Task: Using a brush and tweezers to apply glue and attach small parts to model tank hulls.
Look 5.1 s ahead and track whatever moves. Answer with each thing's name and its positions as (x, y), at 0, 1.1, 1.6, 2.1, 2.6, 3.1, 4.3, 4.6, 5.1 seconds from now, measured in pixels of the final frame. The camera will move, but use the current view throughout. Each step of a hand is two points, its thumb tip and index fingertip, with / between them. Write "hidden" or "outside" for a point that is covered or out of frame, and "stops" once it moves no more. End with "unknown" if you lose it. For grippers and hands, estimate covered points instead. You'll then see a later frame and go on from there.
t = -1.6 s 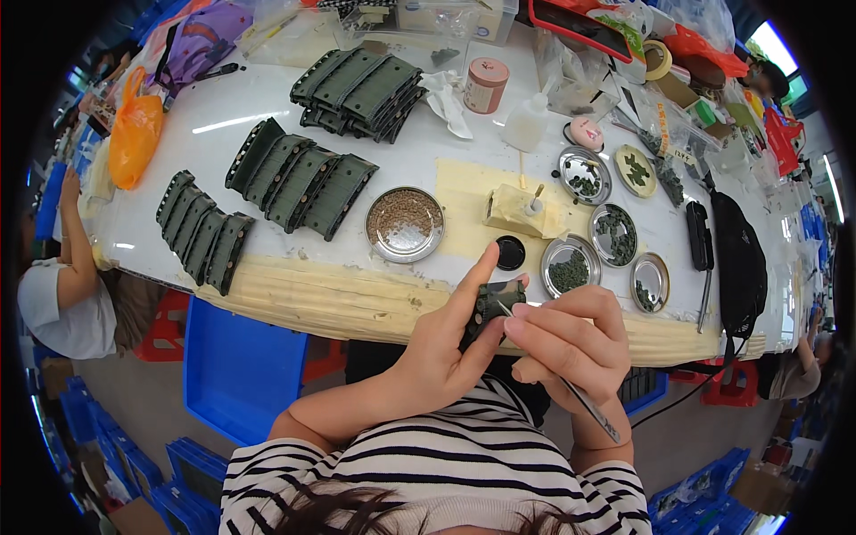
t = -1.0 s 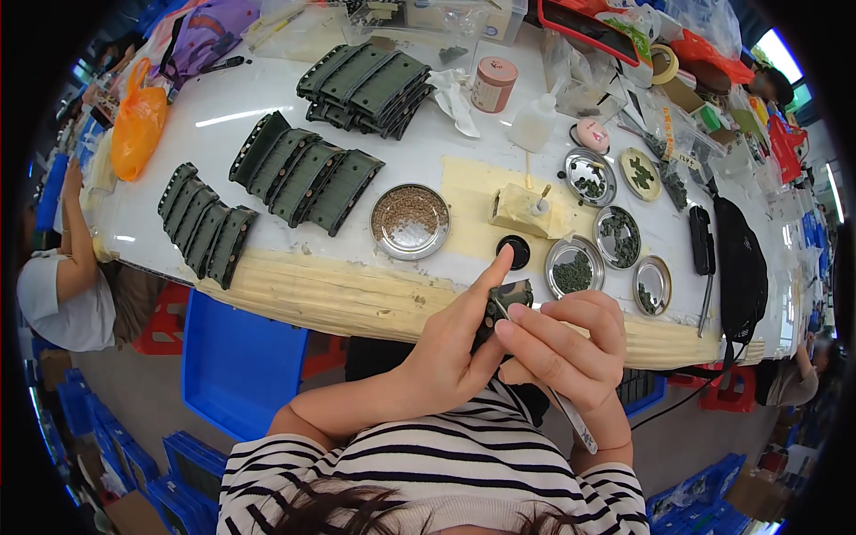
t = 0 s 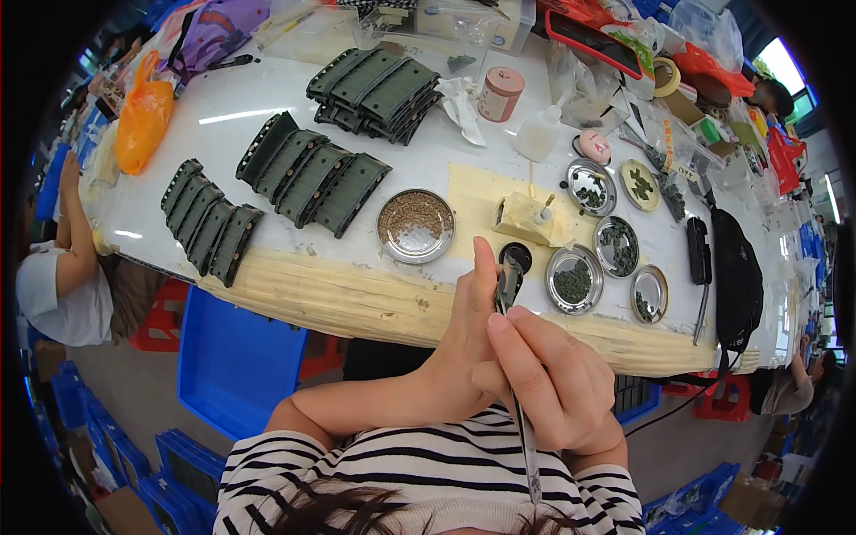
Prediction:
metal tweezers: (520, 408) (638, 331) (589, 238) (618, 258) (595, 296) (593, 296) (630, 297) (595, 296) (594, 296)
green model tank hull: (507, 288) (483, 312) (467, 317) (465, 323) (473, 331) (474, 331) (478, 302) stops
thin glue brush: (548, 203) (548, 203) (553, 202) (567, 206) (532, 273) (530, 274) (576, 262) (538, 281) (535, 280)
left hand: (528, 350)/(473, 245) (490, 328)/(506, 294) (453, 271)/(489, 295) (452, 268)/(492, 292) (461, 274)/(515, 295) (463, 275)/(516, 295) (495, 319)/(501, 267) stops
right hand: (510, 356)/(504, 322) (608, 288)/(609, 280) (560, 210)/(571, 194) (578, 206)/(592, 201) (546, 266)/(553, 259) (550, 261)/(551, 259) (577, 250)/(589, 245) (543, 263)/(555, 260) (558, 261)/(556, 261)

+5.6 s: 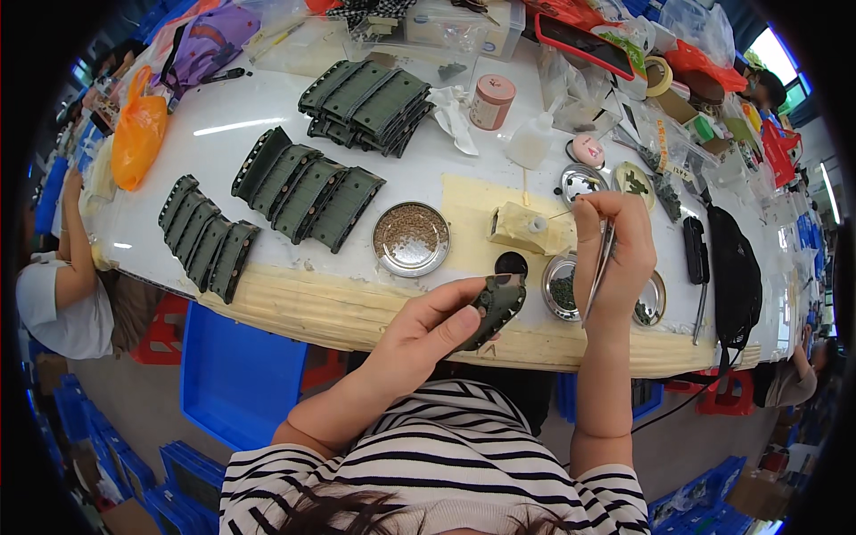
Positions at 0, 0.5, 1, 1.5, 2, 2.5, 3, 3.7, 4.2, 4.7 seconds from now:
metal tweezers: (601, 261) (577, 254) (634, 300) (633, 318) (632, 328) (642, 346) (644, 341) (650, 380) (647, 370) (630, 378)
green model tank hull: (490, 310) (490, 315) (311, 292) (253, 273) (250, 275) (256, 283) (235, 309) hidden hidden hidden
green model tank hull: (234, 261) (234, 261) (234, 261) (234, 261) (234, 261) (239, 263) (219, 291) hidden hidden hidden
left hand: (474, 317)/(497, 285) (455, 302)/(505, 286) (347, 317)/(310, 260) (270, 288)/(236, 261) (264, 290)/(227, 259) (272, 305)/(237, 255) (247, 336)/(196, 247) (244, 303)/(222, 283) (241, 298)/(231, 287) (219, 261)/(206, 240)
right hand: (576, 205)/(586, 209) (550, 220)/(562, 205) (605, 249)/(612, 228) (605, 269)/(607, 249) (608, 286)/(607, 263) (616, 305)/(618, 276) (630, 314)/(620, 279) (654, 374)/(632, 311) (652, 362)/(627, 297) (633, 376)/(608, 313)

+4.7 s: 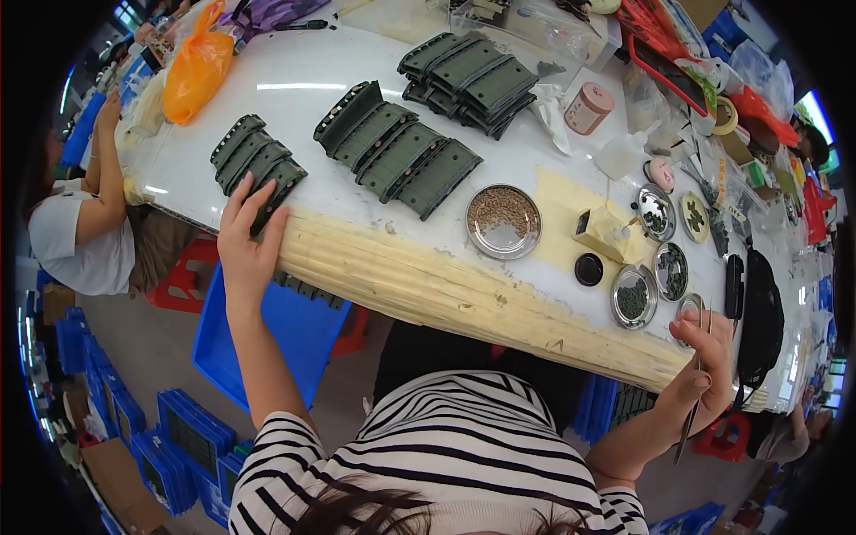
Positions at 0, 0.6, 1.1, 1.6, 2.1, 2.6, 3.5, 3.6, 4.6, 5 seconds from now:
pair of green model tank hulls: (270, 179) (277, 182) (189, 230) (308, 317) (316, 326) stops
green model tank hull: (245, 152) (245, 152) (245, 152) (245, 152) (245, 152) (176, 254) (294, 315) stops
green model tank hull: (235, 138) (235, 138) (235, 138) (235, 138) (235, 138) (169, 249) (276, 307) (264, 303) (278, 275) hidden
left hand: (278, 208)/(268, 183) (281, 211)/(261, 161) (213, 250)/(155, 222) (319, 330)/(289, 301) (249, 169)/(214, 119) (191, 254)/(148, 244) (264, 314)/(262, 312) (252, 311)/(251, 311) (263, 250)/(271, 256) (186, 198)/(184, 186)
right hand: (706, 381)/(679, 326) (700, 376)/(680, 323) (718, 383)/(686, 330) (716, 377)/(685, 322) (702, 390)/(678, 323) (720, 393)/(693, 328) (706, 399)/(677, 330) (704, 396)/(675, 330) (684, 391)/(655, 338) (690, 427)/(668, 344)

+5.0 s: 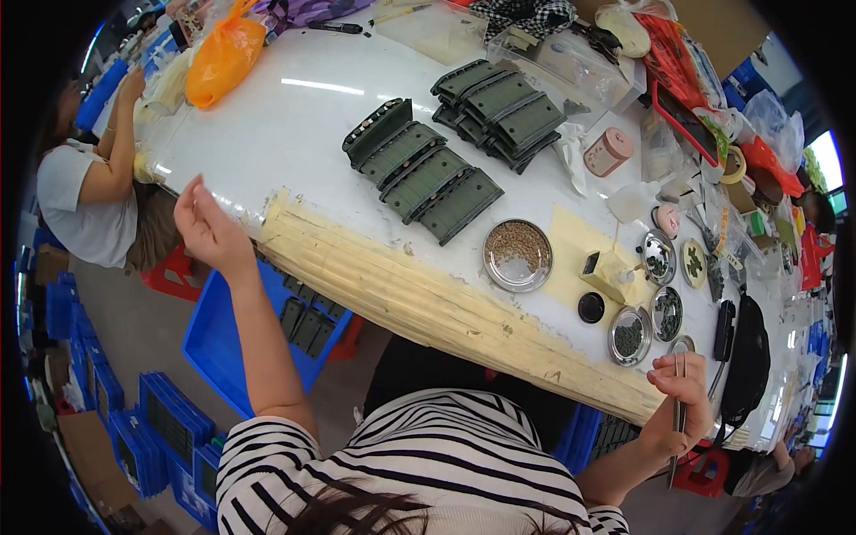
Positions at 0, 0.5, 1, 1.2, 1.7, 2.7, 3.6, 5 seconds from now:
metal tweezers: (678, 415) (671, 417) (667, 411) (659, 413) (596, 407) (690, 385) (676, 352) (670, 338)
green model tank hull: (377, 126) (379, 128) (356, 151) (454, 278) (531, 385) (549, 347) (554, 345) (557, 364)
left hand: (199, 190)/(198, 177) (381, 115)/(365, 126) (344, 141)/(336, 113) (442, 314)/(426, 255) (512, 408)/(499, 395) (553, 351)/(566, 323) (561, 345)/(572, 318) (548, 373)/(564, 323)
right hand: (674, 457)/(658, 380) (665, 435)/(647, 382) (666, 428)/(641, 383) (643, 425)/(634, 393) (541, 389)/(581, 397) (700, 360)/(690, 336) (663, 334)/(672, 318) (654, 325)/(651, 322)

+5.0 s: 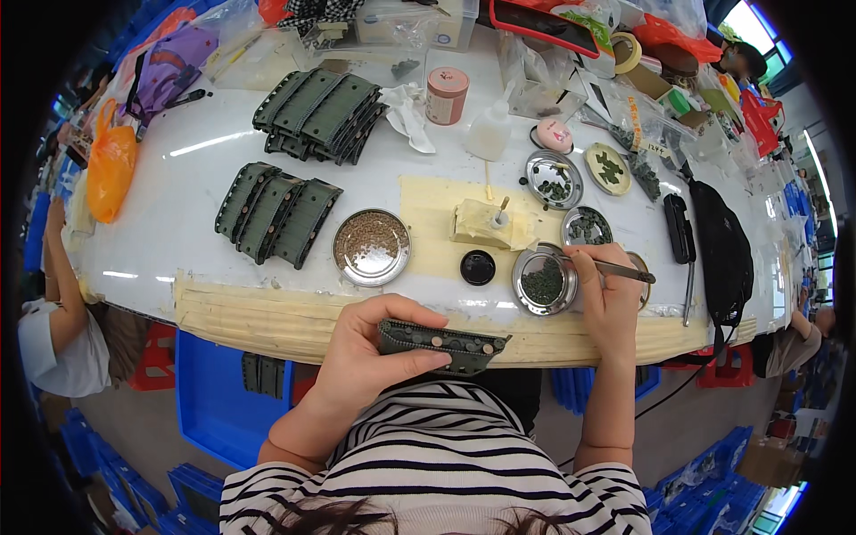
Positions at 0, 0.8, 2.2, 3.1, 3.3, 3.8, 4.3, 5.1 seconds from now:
metal tweezers: (602, 265) (568, 300) (551, 337) (563, 342) (555, 351) (552, 346) (563, 333) (546, 283)
green model tank hull: (444, 346) (472, 366) (477, 347) (464, 360) (465, 387) (473, 382) (474, 369) (388, 317)
tiny green model part: (550, 254) (480, 307) (463, 314) (476, 317) (471, 330) (471, 327) (477, 316) (480, 263)
left hand: (441, 357)/(440, 299) (449, 304)/(470, 325) (450, 307)/(471, 306) (450, 324)/(458, 302) (448, 313)/(465, 339) (451, 310)/(468, 336) (453, 322)/(467, 303) (374, 328)/(376, 282)
right hand: (575, 257)/(573, 255) (538, 302)/(511, 295) (511, 318)/(487, 310) (532, 351)/(501, 320) (515, 385)/(490, 330) (510, 373)/(489, 328) (525, 322)/(502, 311) (511, 269)/(505, 264)

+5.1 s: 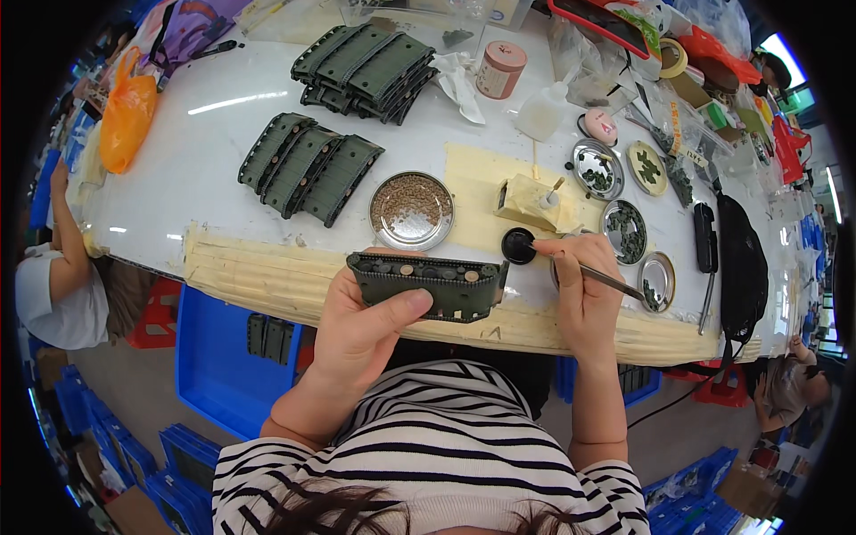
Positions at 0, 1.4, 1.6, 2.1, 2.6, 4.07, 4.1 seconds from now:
metal tweezers: (586, 270) (582, 349) (581, 352) (563, 372) (570, 376) (559, 376) (559, 377)
green model tank hull: (427, 286) (436, 273) (437, 275) (439, 276) (451, 281) stops
tiny green model part: (522, 242) (495, 302) (496, 301) (495, 301) (506, 307) stops
left hand: (411, 297)/(416, 248) (439, 268)/(428, 217) (439, 268)/(432, 217) (441, 268)/(437, 221) (446, 273)/(449, 224) stops
right hand: (554, 251)/(547, 246) (544, 346)/(523, 311) (534, 345)/(520, 310) (507, 371)/(510, 320) (531, 378)/(525, 327) (516, 386)/(521, 335) (516, 387)/(521, 336)

